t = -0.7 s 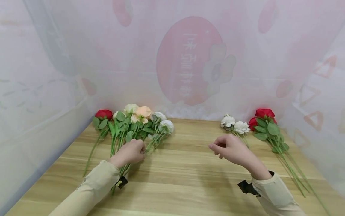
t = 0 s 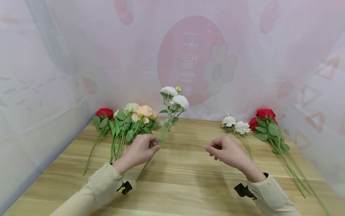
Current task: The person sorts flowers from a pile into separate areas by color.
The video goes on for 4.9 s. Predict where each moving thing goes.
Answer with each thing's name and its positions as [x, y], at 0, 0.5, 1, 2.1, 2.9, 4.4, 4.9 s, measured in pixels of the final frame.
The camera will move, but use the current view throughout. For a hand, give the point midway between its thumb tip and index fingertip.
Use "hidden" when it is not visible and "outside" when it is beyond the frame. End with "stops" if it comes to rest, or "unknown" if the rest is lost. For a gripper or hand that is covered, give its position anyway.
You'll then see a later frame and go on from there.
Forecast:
white two-bloom flower with green bud: [169, 122] [176, 121] [185, 125] [196, 128] [213, 124] [237, 135] [236, 135]
left hand: [155, 147] [169, 151] [177, 157] [181, 161] [164, 153] [154, 155] [153, 157]
right hand: [202, 150] [190, 146] [180, 152] [181, 155] [208, 152] [243, 154] [243, 154]

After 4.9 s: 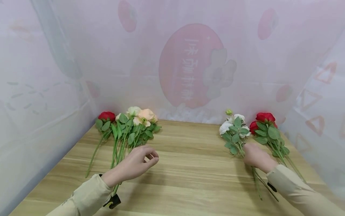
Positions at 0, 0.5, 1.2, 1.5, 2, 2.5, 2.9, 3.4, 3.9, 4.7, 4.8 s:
peach rose with small bud: [139, 131] [139, 131] [139, 131] [139, 131] [139, 131] [141, 130] [143, 128] [148, 122] [166, 119] [180, 121] [180, 121]
left hand: [154, 159] [149, 157] [131, 150] [128, 149] [129, 150] [129, 149] [129, 147] [137, 144] [163, 144] [180, 146] [180, 146]
right hand: [243, 157] [236, 154] [225, 157] [222, 157] [222, 159] [221, 160] [221, 160] [218, 160] [203, 153] [182, 161] [181, 162]

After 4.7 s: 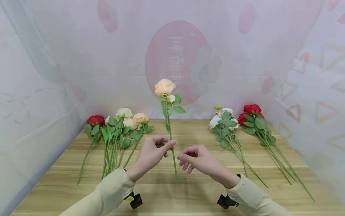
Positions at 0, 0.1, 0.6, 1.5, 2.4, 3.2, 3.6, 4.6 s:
peach rose with small bud: [168, 118] [168, 118] [170, 117] [201, 127] [202, 135] stops
left hand: [170, 143] [170, 144] [172, 145] [153, 148] [152, 153] [146, 153] [134, 146] [125, 150]
right hand: [174, 158] [172, 159] [170, 162] [201, 153] [206, 158] [207, 155] [206, 152] [204, 152]

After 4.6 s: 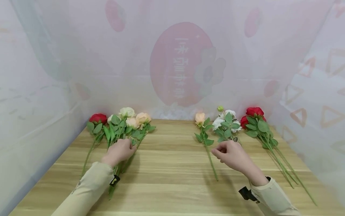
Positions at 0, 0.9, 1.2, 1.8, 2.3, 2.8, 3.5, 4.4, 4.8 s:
peach rose with leafy stem: [140, 134] [141, 134] [141, 135] [146, 134] [156, 122] [171, 118] [189, 131] [196, 137] [196, 140]
left hand: [128, 149] [125, 153] [125, 153] [131, 150] [146, 144] [162, 150] [176, 165] [164, 155] [164, 156]
right hand: [208, 153] [207, 154] [207, 154] [206, 155] [204, 156] [190, 155] [177, 155] [198, 146] [199, 147]

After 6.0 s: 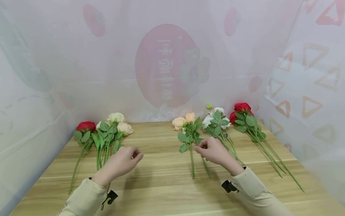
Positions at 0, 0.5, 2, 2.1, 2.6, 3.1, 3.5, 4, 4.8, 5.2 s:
pale peach long-stemmed rose: [118, 145] [118, 145] [129, 149] [134, 150] [149, 146] [162, 143] [164, 142] [167, 139] [195, 138] [196, 139]
left hand: [137, 156] [108, 151] [121, 164] [124, 164] [144, 160] [159, 160] [162, 159] [159, 156] [154, 154] [154, 156]
right hand: [191, 151] [191, 152] [192, 153] [191, 153] [186, 158] [167, 172] [159, 178] [165, 172] [193, 153] [194, 158]

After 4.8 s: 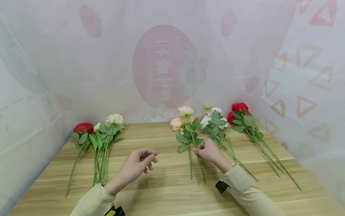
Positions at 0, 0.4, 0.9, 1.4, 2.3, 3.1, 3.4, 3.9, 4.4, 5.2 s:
cream rose: [108, 138] [108, 138] [108, 138] [108, 138] [108, 138] [109, 137] [110, 137] [116, 128] [142, 119] [163, 129]
left hand: [152, 155] [152, 157] [153, 158] [152, 157] [117, 152] [101, 156] [103, 155] [111, 148] [137, 149] [157, 165]
right hand: [191, 153] [192, 158] [191, 161] [191, 161] [194, 153] [193, 154] [193, 154] [189, 150] [170, 144] [154, 152]

